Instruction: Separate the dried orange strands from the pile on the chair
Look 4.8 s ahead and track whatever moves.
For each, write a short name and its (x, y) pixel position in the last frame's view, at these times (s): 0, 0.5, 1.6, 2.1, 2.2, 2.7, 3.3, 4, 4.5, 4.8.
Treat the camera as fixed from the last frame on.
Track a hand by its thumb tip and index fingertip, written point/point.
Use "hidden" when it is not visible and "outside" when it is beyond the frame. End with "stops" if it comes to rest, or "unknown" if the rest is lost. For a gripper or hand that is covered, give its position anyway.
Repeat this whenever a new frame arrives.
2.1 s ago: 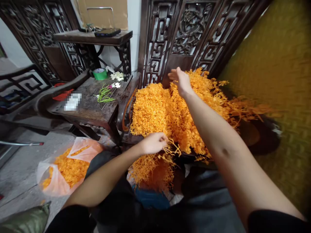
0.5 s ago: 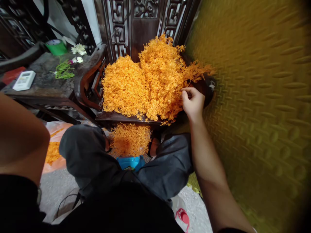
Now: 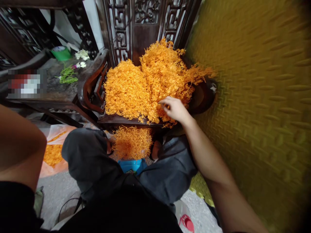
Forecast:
branching dried orange sprig: (200, 74) (200, 74) (200, 69) (177, 75) (172, 76) (137, 84) (121, 97) (119, 73) (119, 95) (117, 98)
right hand: (164, 106)/(158, 104) (160, 106)/(156, 106) (200, 62)/(196, 60) unknown

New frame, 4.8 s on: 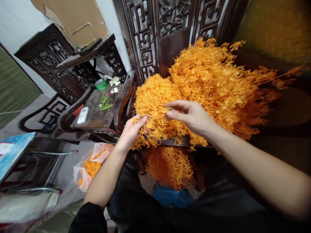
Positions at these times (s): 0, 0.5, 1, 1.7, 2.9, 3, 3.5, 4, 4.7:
branching dried orange sprig: (153, 129) (164, 141) (156, 143) (154, 148) (163, 133) (162, 135) (163, 133) (153, 128) (156, 126)
left hand: (149, 116)/(150, 119) (163, 129)/(159, 139) (165, 136)/(162, 143) (153, 129)/(150, 139) (156, 117)/(156, 126) (154, 116)/(154, 127) (157, 116)/(157, 127) (147, 110)/(152, 114) (148, 108)/(152, 112)
right hand: (166, 114)/(164, 105) (158, 121)/(154, 107) (157, 137)/(161, 131) (184, 83)/(190, 95) (158, 109)/(158, 115) (165, 101)/(168, 108) (161, 107)/(166, 115) (220, 65)/(209, 73) (179, 103)/(179, 105)

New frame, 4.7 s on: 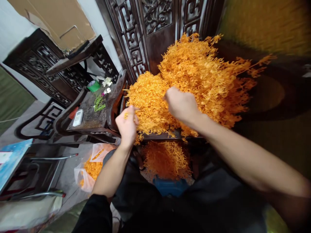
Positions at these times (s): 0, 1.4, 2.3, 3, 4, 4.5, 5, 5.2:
branching dried orange sprig: (145, 122) (158, 122) (156, 114) (141, 128) (151, 129) (145, 135) (144, 139) (143, 129)
left hand: (136, 106)/(141, 110) (155, 111)/(154, 107) (139, 112)/(138, 111) (129, 116)/(127, 119) (155, 119)/(153, 122) (141, 121)/(142, 125) (145, 118)/(144, 123) (142, 112)/(140, 115)
right hand: (166, 99)/(166, 101) (154, 117)/(157, 117) unknown

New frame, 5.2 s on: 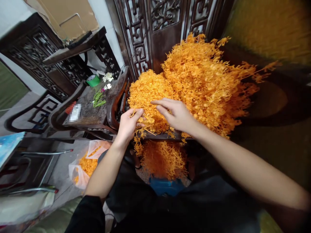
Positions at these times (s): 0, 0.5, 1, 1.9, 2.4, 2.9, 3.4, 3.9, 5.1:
branching dried orange sprig: (145, 127) (146, 128) (145, 123) (142, 126) (151, 126) (143, 124) (132, 114) (145, 116) (134, 118)
left hand: (145, 109)/(142, 112) (149, 108)/(145, 113) (142, 100)/(141, 106) (138, 100)/(136, 105) (147, 104)/(145, 107) (140, 101)/(138, 107) (125, 99)/(127, 103) (140, 101)/(140, 102) (141, 106)/(147, 108)
right hand: (158, 107)/(153, 103) (148, 127)/(151, 128) (152, 114)/(154, 116) (151, 135)/(153, 137) (153, 118)/(146, 110) (146, 132)/(148, 133) (161, 109)/(158, 111) (153, 111)/(162, 122) (153, 118)/(145, 106)

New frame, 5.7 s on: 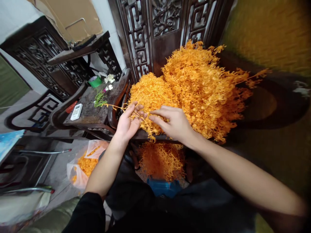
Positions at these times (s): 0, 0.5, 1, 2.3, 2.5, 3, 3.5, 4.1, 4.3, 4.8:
branching dried orange sprig: (132, 114) (134, 114) (133, 116) (122, 103) (121, 105) (116, 98) (127, 107) (114, 100) (113, 98) (100, 98)
left hand: (135, 105)/(137, 103) (137, 106)/(140, 105) (137, 106)/(140, 107) (126, 100)/(128, 102) (126, 102)/(127, 104) (118, 103)/(115, 107) (121, 100)/(120, 107) (107, 97)/(106, 107) (109, 97)/(108, 105) (96, 95)/(99, 99)

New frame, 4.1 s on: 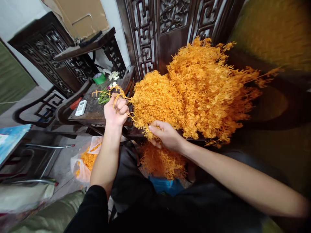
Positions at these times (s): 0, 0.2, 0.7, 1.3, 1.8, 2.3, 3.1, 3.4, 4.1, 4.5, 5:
branching dried orange sprig: (119, 96) (119, 94) (106, 93) (80, 94) (88, 100) (91, 99) (131, 104) (137, 103) (145, 104) (130, 101) (129, 99)
left hand: (113, 94)/(111, 103) (115, 93)/(114, 101) (102, 90)/(104, 95) (78, 95)/(82, 100) (87, 99)/(90, 102) (91, 97)/(95, 101) (136, 98)/(133, 110) (150, 104)/(137, 106) (160, 104)/(145, 102) (147, 96)/(131, 100) (146, 99)/(129, 97)
right hand: (148, 126)/(151, 131) (152, 116)/(156, 118) (144, 122)/(138, 114) (135, 128)/(139, 128) (137, 100)/(136, 97) (138, 103)/(138, 103) (152, 111)/(152, 111) (163, 114)/(162, 110) (160, 111)/(160, 111) (160, 117)/(158, 118) (163, 116)/(158, 115)

